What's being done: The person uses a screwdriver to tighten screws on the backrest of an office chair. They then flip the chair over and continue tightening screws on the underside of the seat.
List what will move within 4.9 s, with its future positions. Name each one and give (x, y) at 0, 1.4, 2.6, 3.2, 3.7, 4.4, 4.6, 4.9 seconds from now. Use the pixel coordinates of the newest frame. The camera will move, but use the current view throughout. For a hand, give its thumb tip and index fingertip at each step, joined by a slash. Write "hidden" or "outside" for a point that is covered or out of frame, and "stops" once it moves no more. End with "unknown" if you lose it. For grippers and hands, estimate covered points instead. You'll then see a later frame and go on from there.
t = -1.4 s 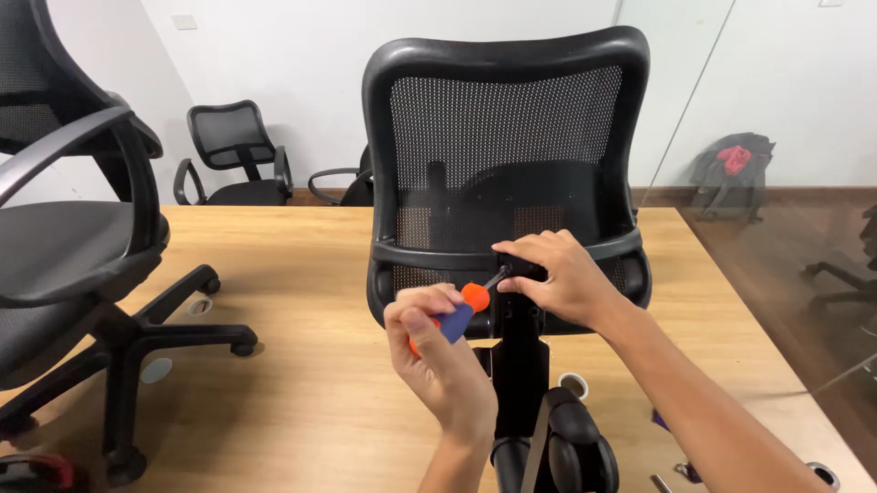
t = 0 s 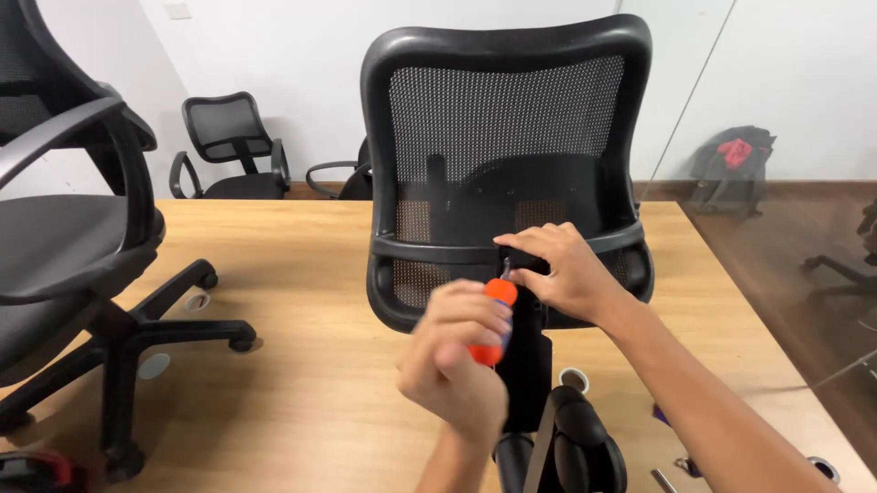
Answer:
blue and orange screwdriver: (496, 312) (494, 310) (475, 304) (497, 308) (497, 315) (508, 316) (497, 321) (477, 309)
left hand: (445, 343)/(488, 336) (451, 330)/(497, 331) (451, 277)/(496, 308) (549, 353)/(492, 301) (522, 349)/(507, 367) (474, 304)/(529, 344) (529, 279)/(499, 327) (507, 278)/(485, 293)

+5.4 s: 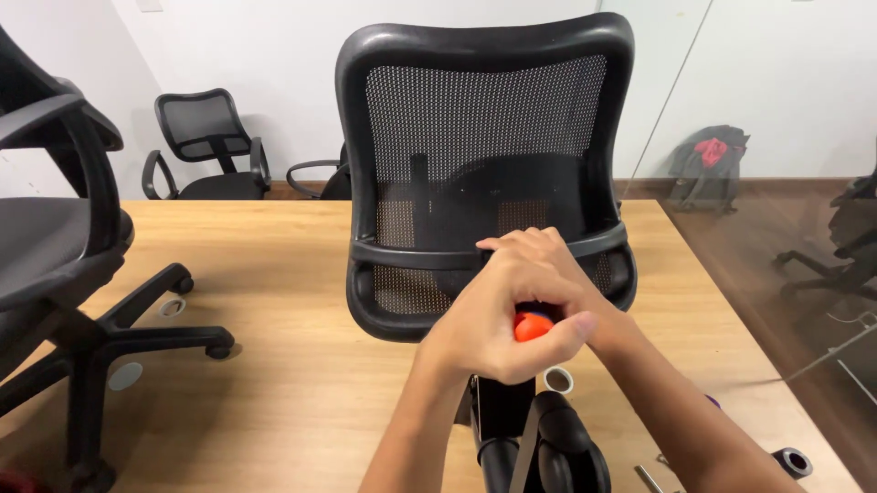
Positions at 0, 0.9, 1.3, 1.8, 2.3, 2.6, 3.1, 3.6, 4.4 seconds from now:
blue and orange screwdriver: (530, 318) (464, 305) (502, 319) (465, 308) (519, 292) (492, 316) (485, 291) (499, 340) (493, 335)
left hand: (578, 332)/(554, 339) (453, 243)/(467, 294) (463, 293)/(531, 339) (453, 300)/(454, 293) (567, 281)/(560, 297) (452, 304)/(506, 318) (532, 278)/(501, 303) (522, 327)/(511, 340) (490, 297)/(511, 336)
right hand: (504, 304)/(481, 249) (490, 277)/(480, 240) (488, 281)/(481, 241) (492, 278)/(480, 242) (499, 299)/(499, 267) (495, 278)/(479, 245) (490, 283)/(502, 273) (495, 279)/(481, 244) (492, 288)/(482, 244)

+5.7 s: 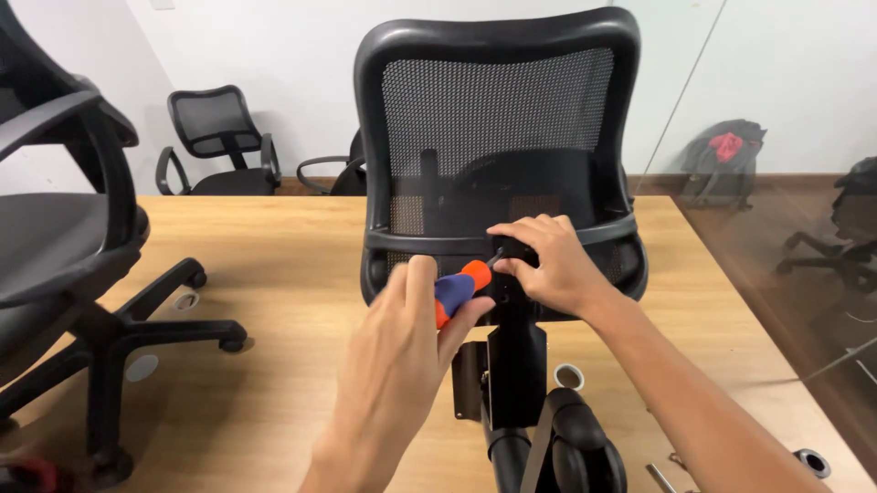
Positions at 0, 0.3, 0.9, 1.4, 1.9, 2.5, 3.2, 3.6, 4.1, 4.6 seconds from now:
blue and orange screwdriver: (456, 288) (481, 292) (478, 274) (502, 299) (530, 311) (491, 289) (496, 299) (504, 316) (526, 330) (492, 301)
left hand: (486, 305)/(434, 294) (502, 331)/(480, 314) (503, 283)/(462, 258) (525, 363)/(539, 299) (550, 345)/(566, 330) (533, 304)/(508, 281) (525, 314)/(501, 299) (542, 379)/(505, 286) (532, 377)/(557, 360) (520, 317)/(498, 298)
right hand: (497, 268)/(492, 235) (501, 267)/(491, 232) (506, 269)/(491, 233) (516, 261)/(499, 231) stops

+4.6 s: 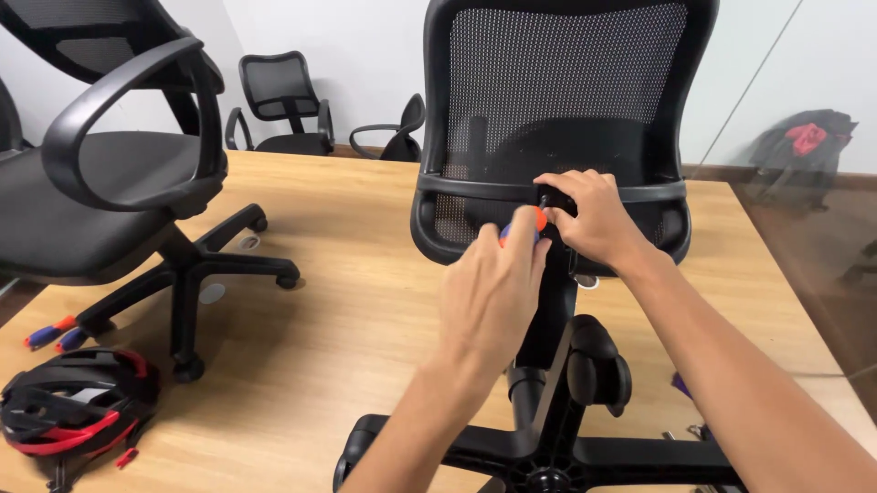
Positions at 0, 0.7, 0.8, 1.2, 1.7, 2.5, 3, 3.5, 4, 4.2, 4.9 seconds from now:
blue and orange screwdriver: (523, 226) (520, 219) (517, 223) (570, 251) (560, 237) (528, 232) (522, 223) (532, 214) (549, 227) (550, 229) (537, 220)
left hand: (547, 241)/(529, 223) (543, 230)/(528, 213) (534, 243)/(527, 220) (574, 277)/(600, 256) (576, 278)/(581, 212) (514, 284)/(546, 269) (545, 237)/(531, 216) (567, 264)/(553, 202) (545, 257)/(579, 212) (546, 263)/(580, 217) (531, 260)/(556, 224)

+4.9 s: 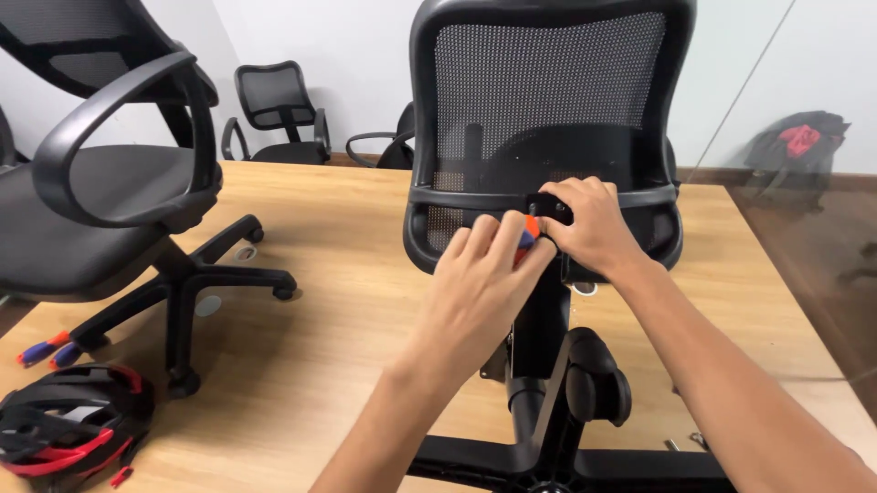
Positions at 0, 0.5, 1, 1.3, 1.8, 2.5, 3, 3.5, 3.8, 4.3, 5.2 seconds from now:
blue and orange screwdriver: (526, 234) (516, 230) (498, 231) (489, 239) (530, 215) (483, 236) (526, 255) (490, 223) (520, 225) (535, 228) (519, 233)
left hand: (521, 275)/(545, 239) (536, 238)/(505, 211) (515, 254)/(485, 192) (493, 237)/(471, 216) (520, 255)/(553, 202) (502, 227)/(480, 207) (532, 288)/(535, 276) (513, 237)/(487, 195) (553, 224)/(504, 223) (524, 268)/(565, 231) (522, 257)/(519, 201)
right hand: (541, 222)/(542, 198) (535, 228)/(545, 197) (534, 227)/(549, 196) (530, 229)/(545, 196) (558, 223)/(542, 194) (527, 232)/(539, 199) (535, 227)/(540, 200) (527, 230)/(540, 199) (547, 227)/(539, 198) (541, 228)/(543, 194) (533, 226)/(541, 196)

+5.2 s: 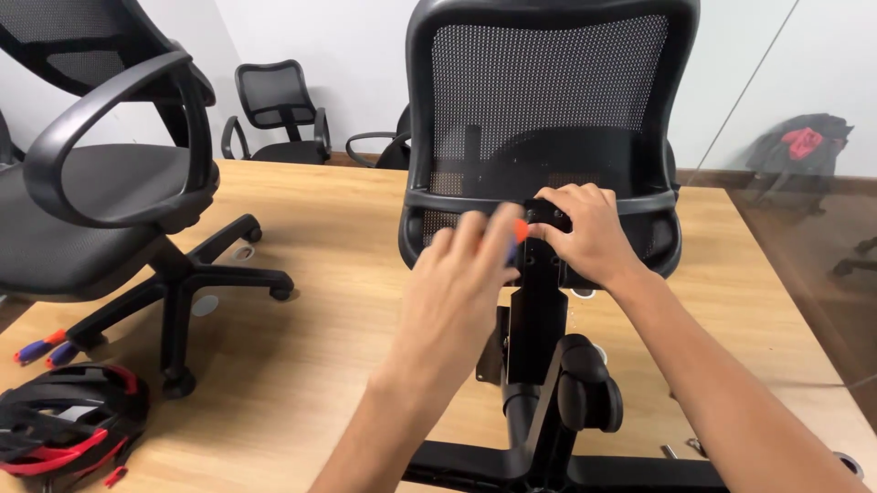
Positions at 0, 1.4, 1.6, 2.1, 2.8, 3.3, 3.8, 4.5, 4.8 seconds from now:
blue and orange screwdriver: (513, 241) (532, 245) (518, 241) (518, 239) (518, 240) (514, 230) (507, 234) (495, 244) (498, 239)
left hand: (515, 265)/(512, 208) (525, 283)/(549, 263) (561, 288)/(530, 203) (499, 276)/(535, 249) (537, 251)/(508, 246) (512, 269)/(541, 237) (526, 251)/(507, 236) (526, 254)/(478, 245) (522, 254)/(511, 234)

